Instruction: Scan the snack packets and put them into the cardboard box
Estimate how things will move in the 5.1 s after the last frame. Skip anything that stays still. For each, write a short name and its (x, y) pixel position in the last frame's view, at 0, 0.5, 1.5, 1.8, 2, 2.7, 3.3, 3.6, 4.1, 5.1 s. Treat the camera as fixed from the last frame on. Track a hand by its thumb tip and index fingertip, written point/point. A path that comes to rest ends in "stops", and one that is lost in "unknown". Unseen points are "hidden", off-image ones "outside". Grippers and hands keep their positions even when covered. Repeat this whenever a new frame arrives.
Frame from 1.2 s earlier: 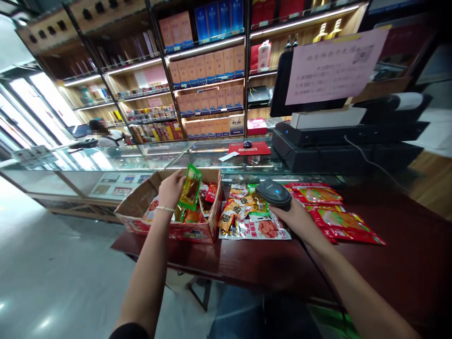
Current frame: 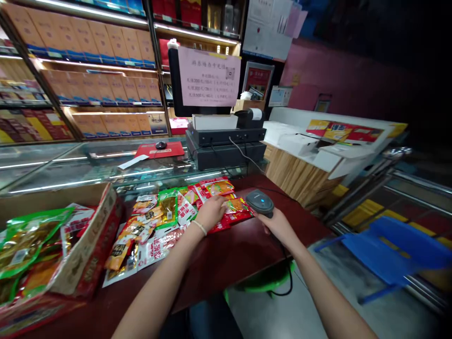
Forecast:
black handheld barcode scanner: (260, 202) (265, 204) (205, 211) (204, 213) (205, 205) (169, 202) (176, 200) (185, 191) (196, 190) (199, 188)
small red-edged orange snack packet: (233, 204) (233, 205) (173, 202) (174, 202) (172, 198) (39, 229) (34, 233) stops
green snack packet with clear window: (167, 208) (167, 208) (167, 208) (167, 208) (167, 208) (167, 208) (167, 208) (167, 204) (177, 199) (175, 208)
left hand: (226, 206)/(230, 200) (228, 208)/(232, 205) (171, 208)/(170, 211) (170, 210)/(171, 209) (168, 207)/(169, 209) (21, 235)/(24, 217) (141, 219)/(146, 206) (175, 212)/(169, 199) (172, 210)/(174, 200) (176, 207)/(173, 204)
right hand: (254, 213)/(258, 215) (259, 214)/(262, 216) (199, 224)/(202, 210) (198, 225)/(201, 214) (199, 221)/(202, 213) (161, 218)/(166, 209) (173, 213)/(177, 210) (181, 202)/(188, 205) (189, 200)/(195, 201) (193, 197)/(199, 202)

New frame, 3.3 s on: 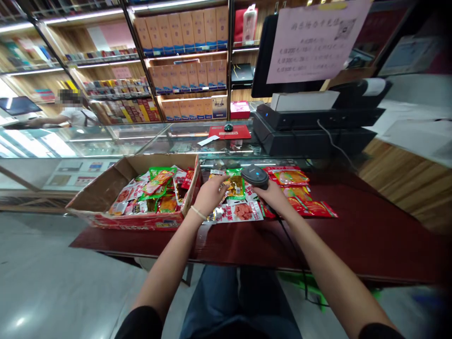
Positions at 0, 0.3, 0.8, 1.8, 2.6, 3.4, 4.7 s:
black handheld barcode scanner: (255, 177) (262, 171) (272, 173) (278, 171) (264, 180) (274, 174) (258, 179)
green snack packet with clear window: (235, 186) (235, 181) (243, 178) (242, 186) (225, 169) (203, 148) (129, 197)
small white and orange snack sachet: hidden hidden hidden hidden hidden (232, 182) (225, 189)
left hand: (228, 186)/(230, 177) (245, 189)/(239, 176) (241, 186)/(243, 178) (245, 185)/(242, 182) (229, 167)/(223, 174) (211, 153)/(202, 142) (228, 201)/(229, 194)
right hand: (251, 188)/(253, 186) (258, 181)/(263, 185) (265, 180)/(270, 183) (270, 178)/(274, 184) (258, 189)/(257, 180) (265, 181)/(268, 185) (254, 188)/(259, 191)

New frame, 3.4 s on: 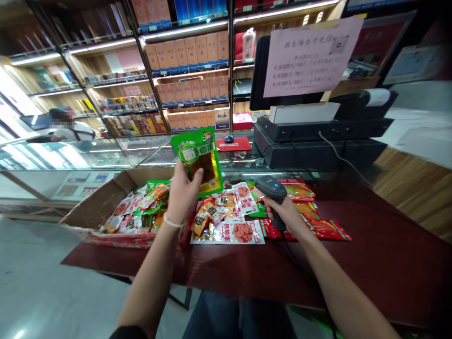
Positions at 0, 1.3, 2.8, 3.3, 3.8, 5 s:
black handheld barcode scanner: (272, 190) (255, 196) (259, 197) (252, 197) (244, 198) (263, 192)
green snack packet with clear window: (198, 162) (124, 211) stops
small white and orange snack sachet: (225, 201) (222, 205) (223, 186) (159, 172) hidden hidden
yellow-orange and white snack sachet: hidden hidden hidden (201, 219) (201, 219) (227, 194)
left hand: (203, 170)/(194, 158) (225, 217)/(227, 210) (229, 189)/(225, 188) (160, 175)/(159, 167) (186, 192)/(190, 184) (233, 189)/(232, 192)
right hand: (262, 199)/(267, 202) (251, 206)/(257, 208) (253, 206)/(255, 200) (246, 207)/(253, 209) (239, 210)/(247, 209) (257, 202)/(264, 208)

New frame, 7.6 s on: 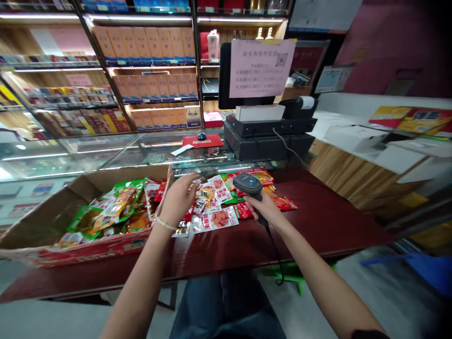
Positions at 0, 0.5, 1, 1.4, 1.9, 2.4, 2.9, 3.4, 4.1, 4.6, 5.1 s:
black handheld barcode scanner: (249, 186) (297, 196) (283, 192) (254, 195) (252, 192) (230, 180) (203, 178) (245, 173) (292, 175) (272, 170) (240, 182)
long red snack packet: (245, 210) (266, 206) (241, 189) (228, 186) (226, 184) (169, 160) (99, 198) stops
orange snack packet: (263, 177) (263, 177) (263, 177) (263, 177) (263, 177) (263, 177) (263, 177) (263, 177) (264, 176) (235, 174) (211, 179)
left hand: (198, 184)/(200, 177) (262, 213)/(262, 199) (236, 187)/(236, 182) (225, 194)/(225, 185) (225, 191)/(223, 181) (152, 179)/(155, 167) (136, 190)/(140, 183) (203, 180)/(206, 173) (258, 185)/(262, 177) (229, 176)/(226, 179) (206, 183)/(206, 187)
right hand: (243, 196)/(248, 197) (292, 203)/(297, 208) (277, 201)/(282, 201) (250, 204)/(254, 191) (248, 203)/(251, 195) (223, 194)/(229, 190) (199, 190)/(206, 187) (240, 182)/(246, 183) (286, 182)/(290, 184) (267, 177)/(272, 179) (236, 190)/(240, 187)

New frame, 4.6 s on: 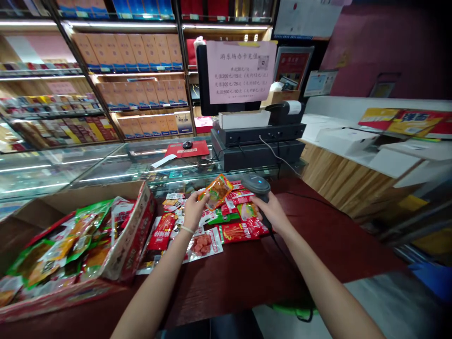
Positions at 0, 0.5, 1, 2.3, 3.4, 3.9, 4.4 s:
black handheld barcode scanner: (257, 186) (221, 201) (223, 199) (178, 200) (272, 187) (261, 188) (223, 196)
orange snack packet: (216, 191) (190, 196) (191, 196) (6, 277) stops
red snack packet: (240, 197) (240, 197) (240, 197) (240, 197) (248, 193) (213, 192) (188, 192)
left hand: (209, 194)/(207, 196) (184, 202)/(185, 205) (184, 202)/(184, 203) (87, 225)/(98, 213) (243, 202)/(245, 196) (211, 200)/(209, 200) (187, 202)/(188, 197)
right hand: (251, 196)/(258, 196) (216, 212)/(222, 206) (218, 210)/(224, 208) (167, 216)/(180, 213) (266, 195)/(269, 197) (254, 197)/(258, 198) (218, 206)/(223, 207)

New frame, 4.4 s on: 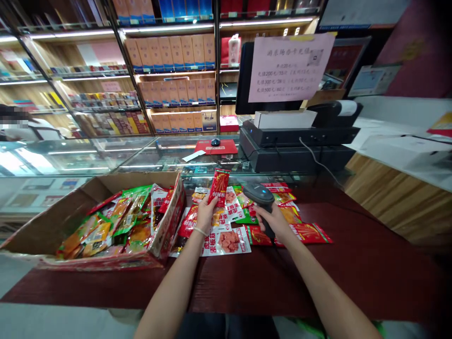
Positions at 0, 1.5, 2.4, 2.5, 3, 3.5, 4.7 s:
black handheld barcode scanner: (259, 197) (259, 199) (229, 196) (232, 193) (259, 188) (258, 195) (249, 201)
red snack packet: (219, 188) (218, 190) (138, 195) stops
small yellow snack sachet: (220, 216) (220, 216) (220, 216) (220, 216) (220, 207) (221, 200) (216, 194)
left hand: (219, 197)/(219, 193) (216, 196)/(214, 186) (138, 205)/(144, 195) (149, 203)/(156, 194) (221, 204)/(225, 195) (220, 205)/(224, 197) (220, 198)/(217, 191)
right hand: (253, 206)/(257, 207) (254, 210)/(261, 214) (221, 207)/(228, 208) (224, 205)/(230, 208) (251, 198)/(256, 207) (252, 204)/(254, 207) (244, 211)/(249, 214)

